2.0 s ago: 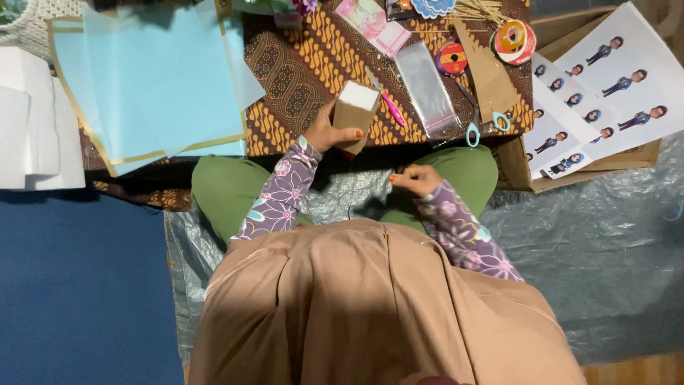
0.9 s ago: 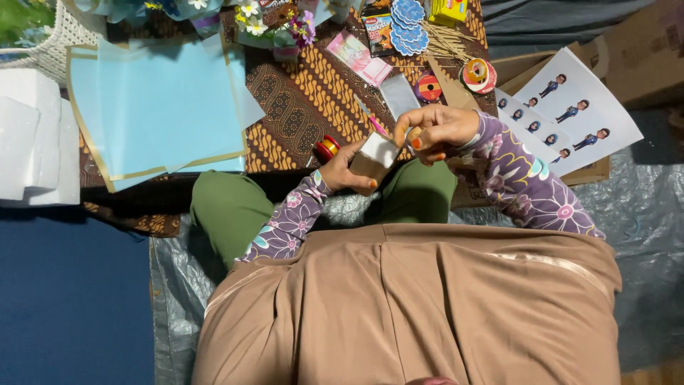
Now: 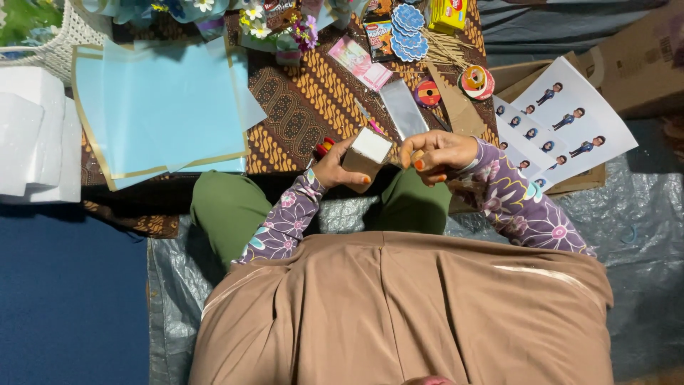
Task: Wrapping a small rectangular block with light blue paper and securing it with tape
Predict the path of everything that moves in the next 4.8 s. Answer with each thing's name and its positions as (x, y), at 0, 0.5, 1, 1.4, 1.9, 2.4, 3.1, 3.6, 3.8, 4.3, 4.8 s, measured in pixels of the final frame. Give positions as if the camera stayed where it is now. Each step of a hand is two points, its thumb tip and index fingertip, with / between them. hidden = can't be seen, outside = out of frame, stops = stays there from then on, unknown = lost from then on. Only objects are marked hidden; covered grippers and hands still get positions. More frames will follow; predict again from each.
cardboard-wrapped white foam block: (366, 157) (362, 156) (360, 153) (357, 150) (357, 149) (357, 147) (359, 147) (358, 143) (359, 142) (362, 143) (355, 138)
left hand: (371, 184)/(376, 146) (370, 183)/(375, 143) (368, 183)/(371, 140) (367, 179)/(370, 141) (367, 181)/(370, 142) (365, 179)/(368, 139) (366, 180)/(370, 141) (365, 173)/(367, 136) (367, 174)/(370, 138) (370, 179)/(373, 139) (367, 151)/(376, 138)
right hand: (420, 168)/(405, 168) (418, 167)/(408, 169) (409, 151)/(409, 155) (410, 157)/(412, 161) (406, 163)/(409, 169) (395, 163)/(397, 172) (378, 156)/(385, 171) (381, 158)/(380, 167) (376, 162)/(376, 167) (375, 161)/(375, 162) (369, 161)/(375, 163)

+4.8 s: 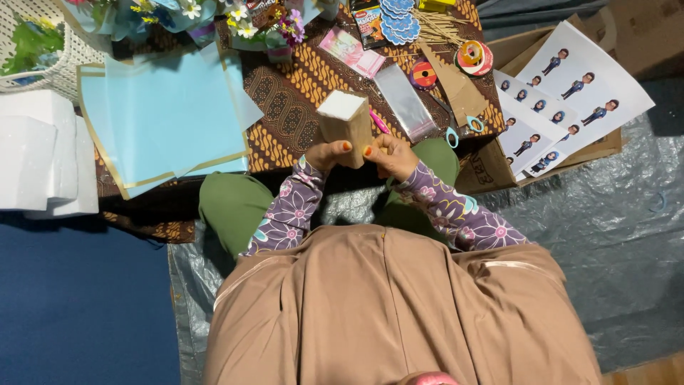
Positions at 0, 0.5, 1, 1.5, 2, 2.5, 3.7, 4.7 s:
cardboard-wrapped white foam block: (345, 127) (346, 132) (352, 135) (356, 142) (361, 151) (357, 149) (331, 125) (343, 123)
left hand: (358, 139)/(366, 125) (358, 146)/(361, 140) (366, 154)/(362, 123) (369, 165)/(361, 137) (369, 175)/(372, 142) (367, 177)/(370, 140) (331, 131)/(336, 121) (356, 152)/(332, 107)
right hand: (365, 150)/(372, 152) (373, 151)/(370, 126) (371, 150)/(367, 122) (372, 159)/(372, 134) (375, 173)/(372, 148) (374, 163)/(367, 147) (348, 146)/(344, 138) (354, 154)/(364, 116)

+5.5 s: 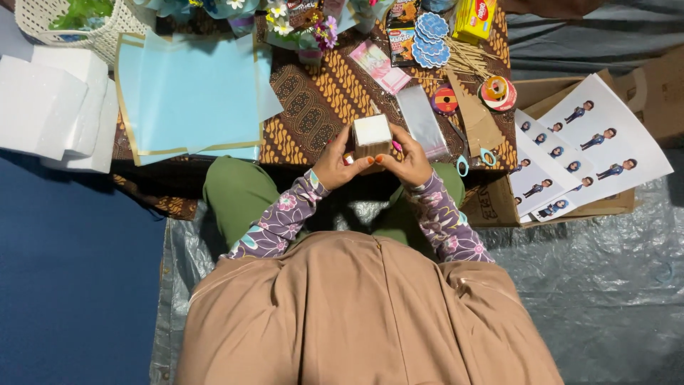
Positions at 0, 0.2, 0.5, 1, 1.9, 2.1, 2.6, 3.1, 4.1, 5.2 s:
cardboard-wrapped white foam block: (372, 140) (371, 140) (361, 122) (370, 139) (369, 155) (371, 156) (368, 151) (296, 109) (365, 106) (364, 108)
left hand: (373, 164)/(362, 121) (371, 157)/(365, 123) (362, 109)/(363, 108) (343, 127)/(342, 145) (360, 166)/(355, 128) (365, 168)/(360, 131) (367, 172)/(357, 129) (296, 116)/(274, 91) (374, 119)/(352, 95) (372, 121)/(351, 96)
right hand: (373, 159)/(379, 125) (373, 157)/(381, 121) (359, 179)/(379, 122) (376, 164)/(384, 115) (378, 160)/(377, 126) (379, 163)/(382, 128) (370, 165)/(381, 128) (413, 156)/(412, 168) (353, 158)/(357, 165) (360, 182)/(365, 191)

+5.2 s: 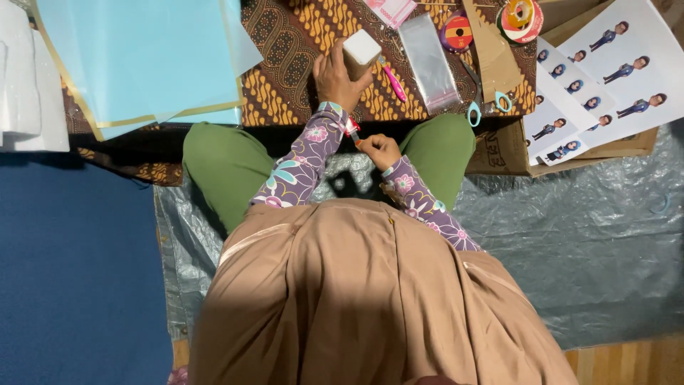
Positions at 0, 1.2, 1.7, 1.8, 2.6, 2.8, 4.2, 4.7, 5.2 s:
cardboard-wrapped white foam block: (359, 55) (378, 59) (391, 74) (391, 74) (398, 81) (402, 84) (403, 83) (400, 70) (399, 76)
left hand: (369, 71)/(342, 40) (382, 80)/(363, 33) (395, 97)/(380, 48) (395, 97)/(379, 50) (403, 100)/(388, 57) (405, 101)/(394, 62) (409, 89)/(393, 30) (402, 78)/(391, 24) (403, 79)/(389, 29)
right hand: (358, 143)/(364, 153) (413, 112)/(408, 105) (410, 98)/(405, 100) (410, 97)/(405, 99) (407, 92)/(409, 108) (408, 92)/(410, 111) (422, 97)/(415, 104) (431, 101)/(402, 98) (405, 102)/(407, 115)

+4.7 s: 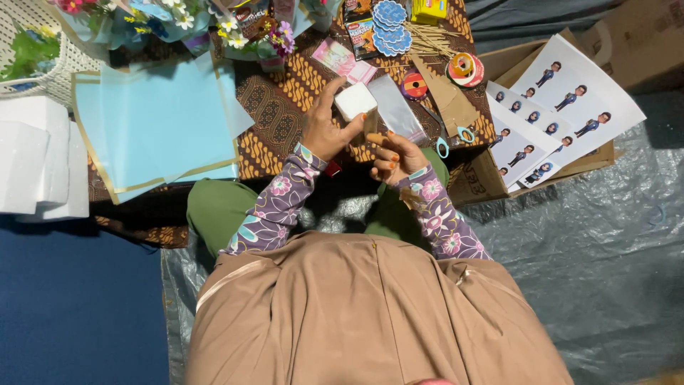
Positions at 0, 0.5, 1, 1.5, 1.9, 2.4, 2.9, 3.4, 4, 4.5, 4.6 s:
cardboard-wrapped white foam block: (357, 110) (357, 114) (356, 105) (356, 120) (359, 125) (348, 113) (355, 119) (320, 105) (281, 105) (286, 111) (287, 113)
red tape dispenser: (332, 167) (332, 167) (332, 167) (332, 167) (332, 167) (332, 167) (332, 167) (332, 167) (312, 155) (327, 145) (338, 140)
left hand: (360, 116)/(343, 77) (361, 117)/(343, 81) (350, 102)/(333, 71) (353, 118)/(329, 90) (356, 115)/(332, 93) (331, 98)/(321, 98) (337, 115)/(306, 89) (330, 131)/(308, 102) (279, 118)/(264, 98) (291, 124)/(271, 101) (293, 126)/(270, 102)
right hand: (392, 134)/(367, 135) (369, 136)/(373, 147) (372, 147)/(376, 154) (358, 131)/(358, 113) (358, 131)/(360, 118) (362, 161)/(380, 104) (359, 142)/(374, 107) (358, 115)/(365, 87) (312, 171)/(322, 134) (331, 154)/(333, 137) (337, 148)/(341, 135)

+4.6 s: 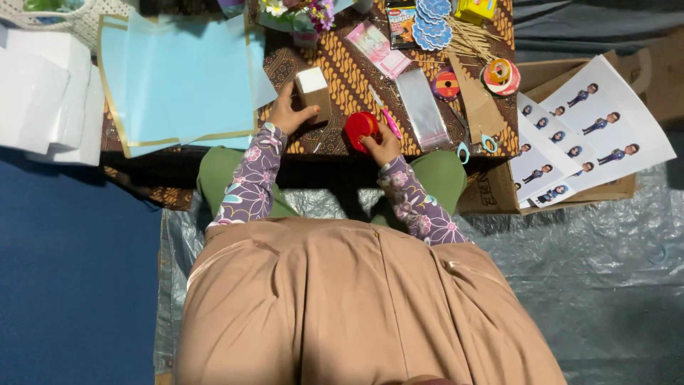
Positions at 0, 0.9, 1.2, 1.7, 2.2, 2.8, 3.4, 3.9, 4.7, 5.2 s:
red tape dispenser: (361, 130) (423, 117) (418, 117) (424, 118) (432, 116) (485, 121) (451, 119) (450, 112) (427, 122) (427, 122)
left hand: (319, 109)/(299, 81) (324, 122)/(304, 88) (327, 126)/(305, 86) (326, 115)/(298, 89) (326, 115)/(291, 80) (322, 151)/(294, 117) (328, 167)/(314, 141) (291, 176)/(274, 154) (182, 126)/(159, 121) (199, 131)/(170, 118)
right hand: (358, 138)/(364, 126) (424, 121)/(425, 120) (429, 116)/(417, 118) (449, 113)/(420, 112) (455, 110)/(431, 107) (495, 117)/(495, 118) (454, 118)/(474, 111) (449, 115)/(467, 95) (242, 123)/(239, 105) (257, 84)/(264, 70)

